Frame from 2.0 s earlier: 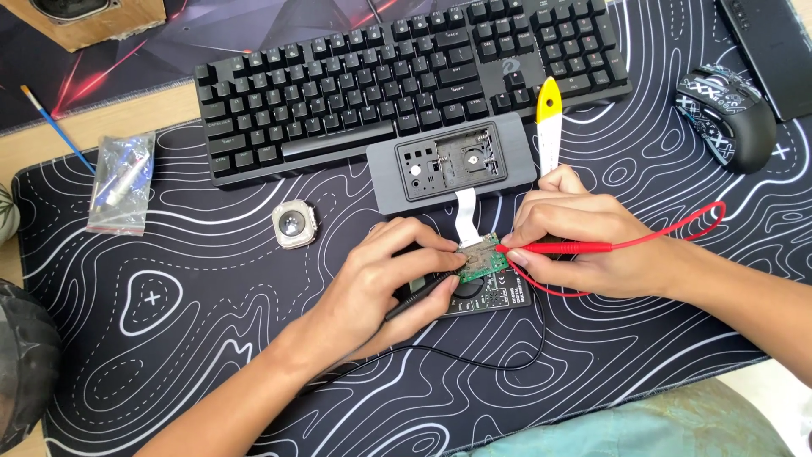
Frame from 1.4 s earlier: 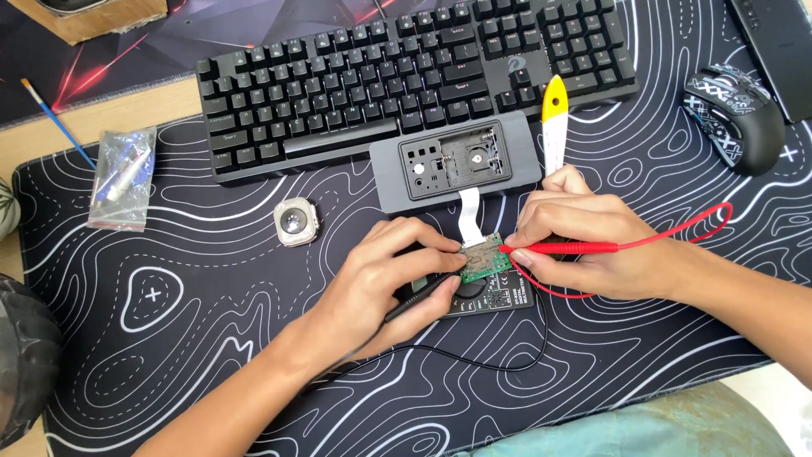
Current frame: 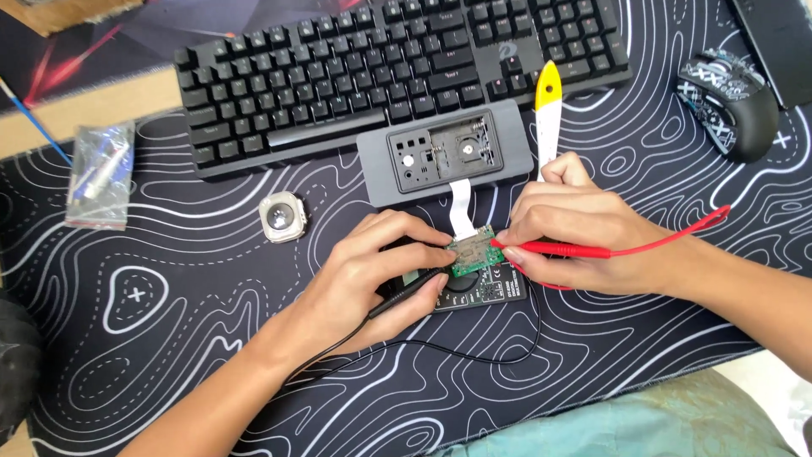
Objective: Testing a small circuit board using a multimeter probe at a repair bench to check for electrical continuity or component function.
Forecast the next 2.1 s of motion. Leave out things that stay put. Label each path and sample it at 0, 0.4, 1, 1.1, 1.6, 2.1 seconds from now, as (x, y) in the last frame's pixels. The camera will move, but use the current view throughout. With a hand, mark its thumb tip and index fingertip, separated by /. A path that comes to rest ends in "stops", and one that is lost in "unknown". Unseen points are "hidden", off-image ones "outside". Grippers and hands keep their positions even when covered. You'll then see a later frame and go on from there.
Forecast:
black multimeter probe: (403, 294) (405, 299) (412, 299) (412, 301) (420, 299) (413, 309)

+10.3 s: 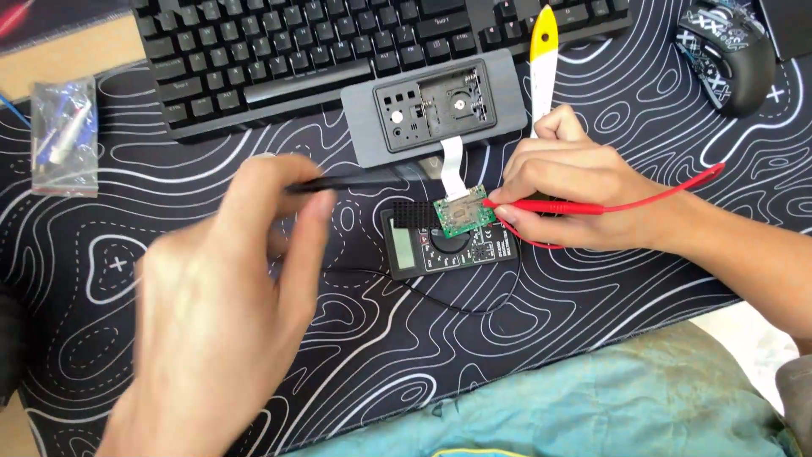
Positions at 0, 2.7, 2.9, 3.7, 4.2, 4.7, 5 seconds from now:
black multimeter probe: (340, 182) hidden (264, 170) (390, 219) (392, 214) (389, 235) (387, 236)
left hand: (323, 207)/(310, 178) outside/(61, 301) (177, 132)/(242, 133) (413, 220)/(414, 204) (420, 220)/(420, 202) (437, 230)/(432, 200) (436, 227)/(440, 207)
right hand: (495, 217)/(500, 207) (496, 206)/(504, 204) (498, 210)/(501, 207) (495, 210)/(501, 204) (492, 212)/(492, 202) (490, 206)/(482, 202) (493, 208)/(479, 199)

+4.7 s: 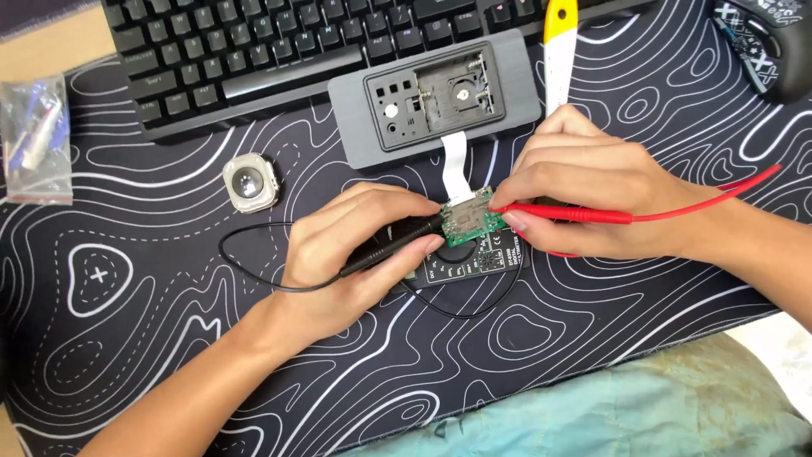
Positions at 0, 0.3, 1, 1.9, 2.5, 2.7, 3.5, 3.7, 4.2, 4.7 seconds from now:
red multimeter probe: (566, 213) (569, 213) (570, 208) (547, 202) (541, 203) (543, 197) (548, 194) (544, 193) stops
black multimeter probe: (387, 250) (384, 252) (388, 252) (388, 253) (399, 260) (392, 260) (392, 258) (399, 260) stops
left hand: (440, 245)/(434, 212) (440, 242)/(444, 219) (443, 244)/(451, 221) (445, 247)/(448, 221) (451, 252)/(466, 230) (450, 254)/(460, 229) (449, 252)/(463, 227) (456, 249)/(470, 226) stops

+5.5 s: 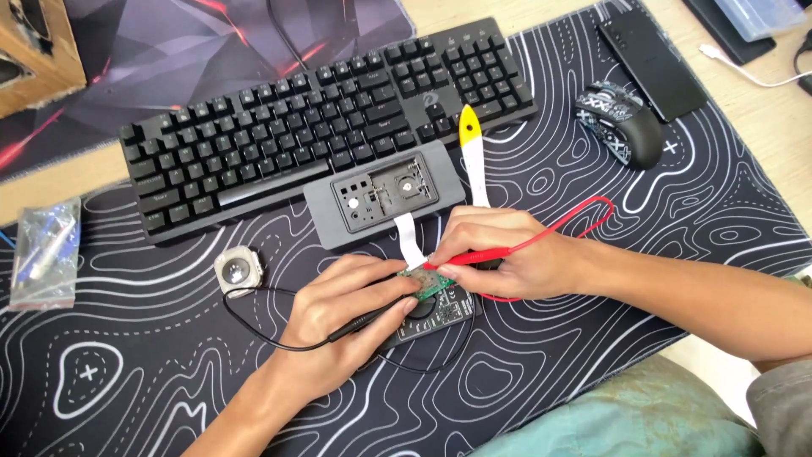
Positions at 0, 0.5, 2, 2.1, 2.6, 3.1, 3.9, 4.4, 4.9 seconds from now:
red multimeter probe: (472, 258) (473, 254) (468, 256) (467, 257) (471, 255) (486, 255) (493, 259) stops
right hand: (442, 271)/(433, 264) (442, 268)/(433, 262) (442, 273)/(430, 266) (443, 274)/(429, 265) (442, 272)/(428, 261) (453, 272)/(445, 262) (455, 271)/(447, 263) (448, 275)/(446, 269) (446, 272)/(452, 265)

